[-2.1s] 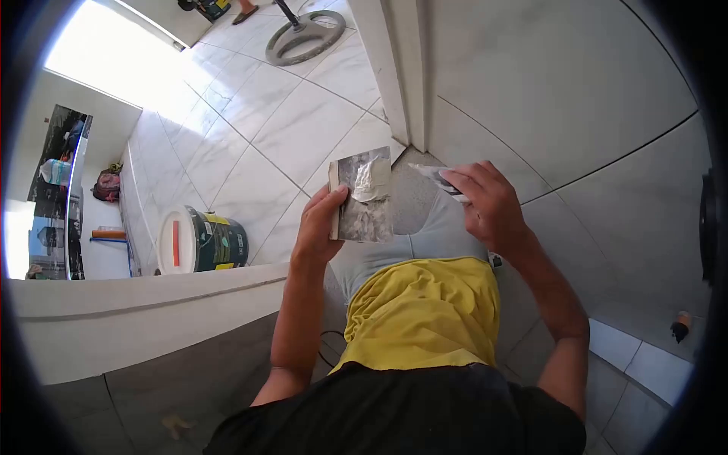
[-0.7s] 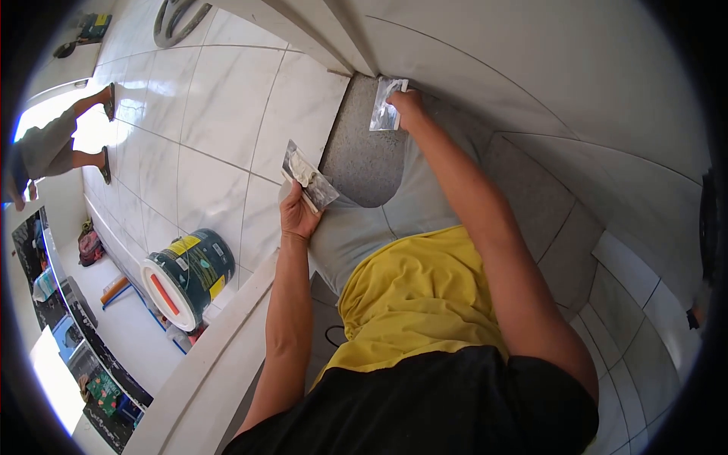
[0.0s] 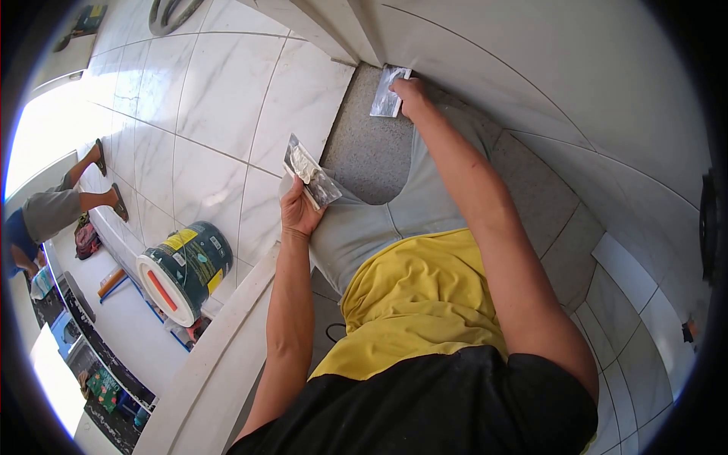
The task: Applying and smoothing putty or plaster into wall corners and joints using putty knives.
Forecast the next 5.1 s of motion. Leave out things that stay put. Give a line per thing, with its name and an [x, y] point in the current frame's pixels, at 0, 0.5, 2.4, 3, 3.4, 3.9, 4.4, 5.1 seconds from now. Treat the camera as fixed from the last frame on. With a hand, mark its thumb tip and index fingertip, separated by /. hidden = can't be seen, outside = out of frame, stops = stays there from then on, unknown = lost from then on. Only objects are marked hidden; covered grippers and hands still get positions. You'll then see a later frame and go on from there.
metal putty knife with mound of putty: [311, 173] [311, 174] [327, 159] [315, 158] [320, 160] [304, 164] [316, 170] [315, 169]
smeared metal putty knife with white grip: [389, 92] [384, 90] [406, 99] [402, 96] [404, 98] [389, 100] [399, 97] [394, 93]
left hand: [294, 176]/[306, 164] [294, 177]/[307, 165] [313, 160]/[330, 151] [297, 161]/[319, 149] [299, 161]/[323, 150] [279, 171]/[296, 156] [294, 169]/[311, 156] [294, 169]/[309, 155]
right hand: [388, 85]/[388, 84] [384, 85]/[386, 82] [410, 92]/[405, 88] [408, 86]/[403, 81] [412, 90]/[404, 84] [385, 94]/[383, 90] [399, 88]/[400, 84] [397, 85]/[400, 79]

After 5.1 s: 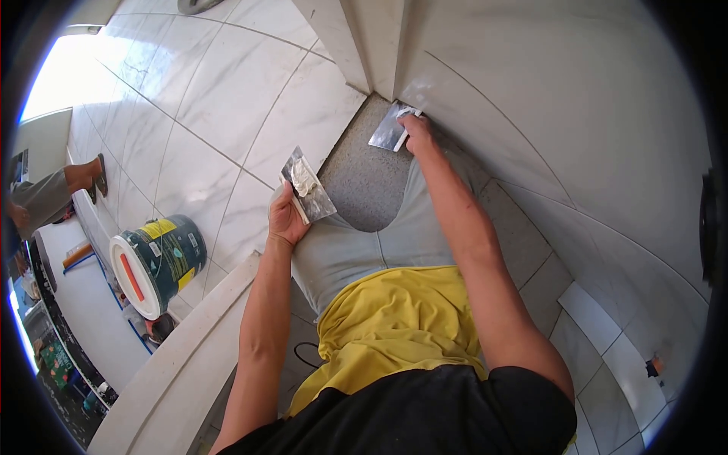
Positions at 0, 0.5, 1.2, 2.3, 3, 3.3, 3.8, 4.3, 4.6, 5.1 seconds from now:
right hand: [397, 118]/[400, 113] [392, 114]/[395, 110] [398, 118]/[401, 115] [396, 108]/[400, 100] [402, 118]/[404, 113] [399, 115]/[401, 109] [395, 109]/[398, 100] [402, 104]/[404, 93] [411, 122]/[411, 113] [399, 111]/[402, 102]

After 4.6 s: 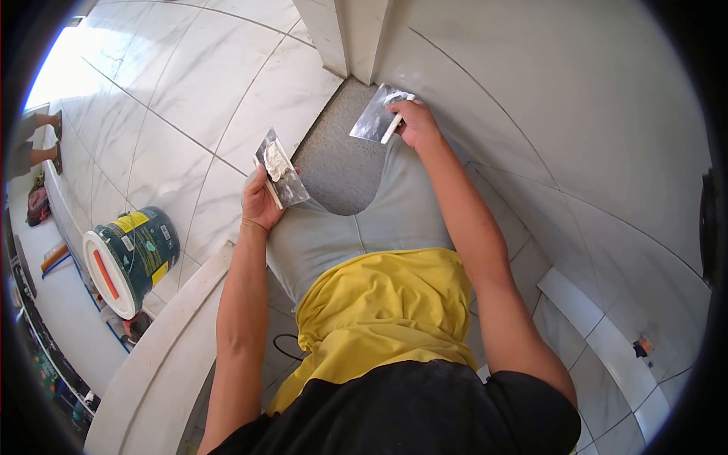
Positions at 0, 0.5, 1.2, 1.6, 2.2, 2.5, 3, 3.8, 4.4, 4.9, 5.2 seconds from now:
metal putty knife with mound of putty: [281, 169] [281, 171] [279, 171] [282, 171] [281, 171] [280, 171] [281, 171] [280, 169] [283, 169] [290, 239] [338, 246]
smeared metal putty knife with white grip: [379, 114] [368, 106] [370, 103] [373, 109] [365, 100] [370, 101] [369, 105] [372, 94] [402, 107] [423, 211] [453, 226]
right hand: [387, 106]/[387, 98] [375, 96]/[378, 87] [379, 94]/[381, 86] [377, 101]/[379, 92] [369, 87]/[374, 80] [381, 93]/[384, 83] [378, 96]/[379, 88] [387, 82]/[388, 71] [419, 106]/[414, 88] [438, 236]/[407, 217] [477, 248]/[454, 232]

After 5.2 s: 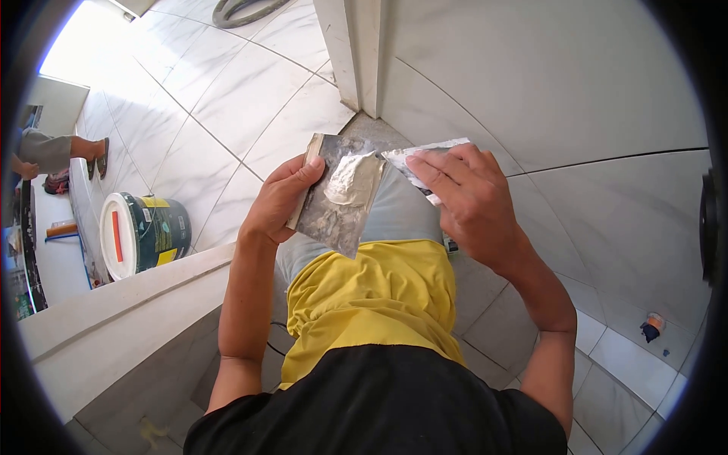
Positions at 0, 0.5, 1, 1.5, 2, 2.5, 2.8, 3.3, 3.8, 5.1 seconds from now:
metal putty knife with mound of putty: [339, 193] [332, 150] [335, 148] [300, 162] [300, 167] [301, 167] [301, 166] [301, 167] [302, 166] [307, 162]
smeared metal putty knife with white grip: [423, 163] [402, 182] [409, 137] [392, 134] [387, 129] [382, 125] [381, 119] [381, 105] [385, 89] [381, 121]
left hand: [315, 156]/[333, 163] [313, 124]/[329, 131] [321, 113]/[334, 124] [287, 153]/[302, 149] stops
right hand: [447, 188]/[423, 163] [431, 189]/[401, 170] [421, 151]/[397, 133] [400, 126]/[397, 120] [394, 118]/[396, 113] [391, 113]/[393, 107] [391, 106]/[395, 100] [393, 90]/[398, 87] [400, 71]/[404, 68] [392, 109]/[395, 103]

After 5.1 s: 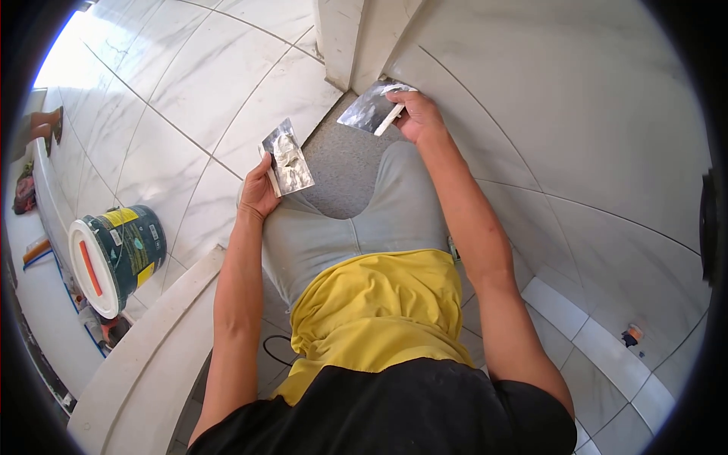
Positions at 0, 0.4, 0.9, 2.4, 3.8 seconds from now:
smeared metal putty knife with white grip: [374, 107] [379, 94] [394, 83] [386, 97] [401, 69]
right hand: [388, 94]/[389, 86] [396, 79]/[401, 70] [419, 65]/[422, 56] [403, 82]/[403, 75] [429, 49]/[428, 38]

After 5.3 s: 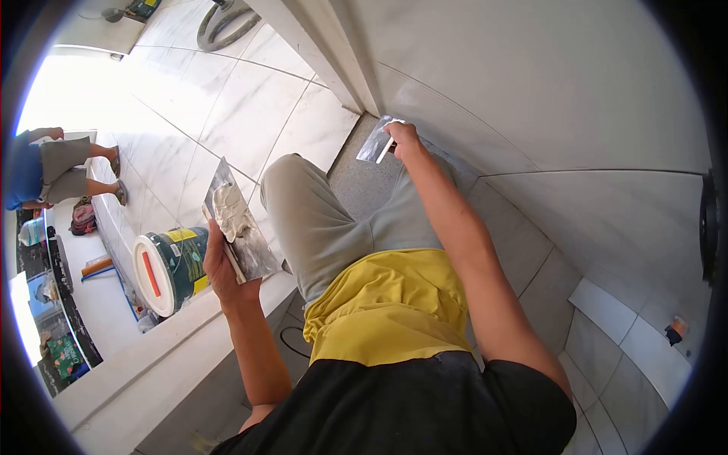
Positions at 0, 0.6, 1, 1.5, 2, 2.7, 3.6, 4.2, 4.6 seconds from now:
metal putty knife with mound of putty: [239, 223] [241, 214] [256, 212] [267, 211] [306, 200] [313, 168] [301, 144] [305, 143] [309, 142]
smeared metal putty knife with white grip: [380, 140] [380, 130] [376, 120] [367, 103] [345, 177] [399, 154] [403, 154] [389, 116] [386, 108]
left hand: [210, 223]/[222, 204] [218, 212]/[233, 195] [229, 211]/[246, 193] [237, 210]/[257, 192] [274, 187]/[296, 173] [284, 142]/[311, 137] [270, 127]/[294, 115] [293, 137]/[304, 133] [297, 136]/[308, 133]
right hand: [383, 126]/[385, 124] [385, 116]/[387, 112] [383, 106]/[385, 100] [375, 80]/[381, 74] [369, 202]/[332, 179] [396, 202]/[359, 177] [385, 190]/[357, 161] [394, 100]/[393, 94] [389, 88]/[387, 84]

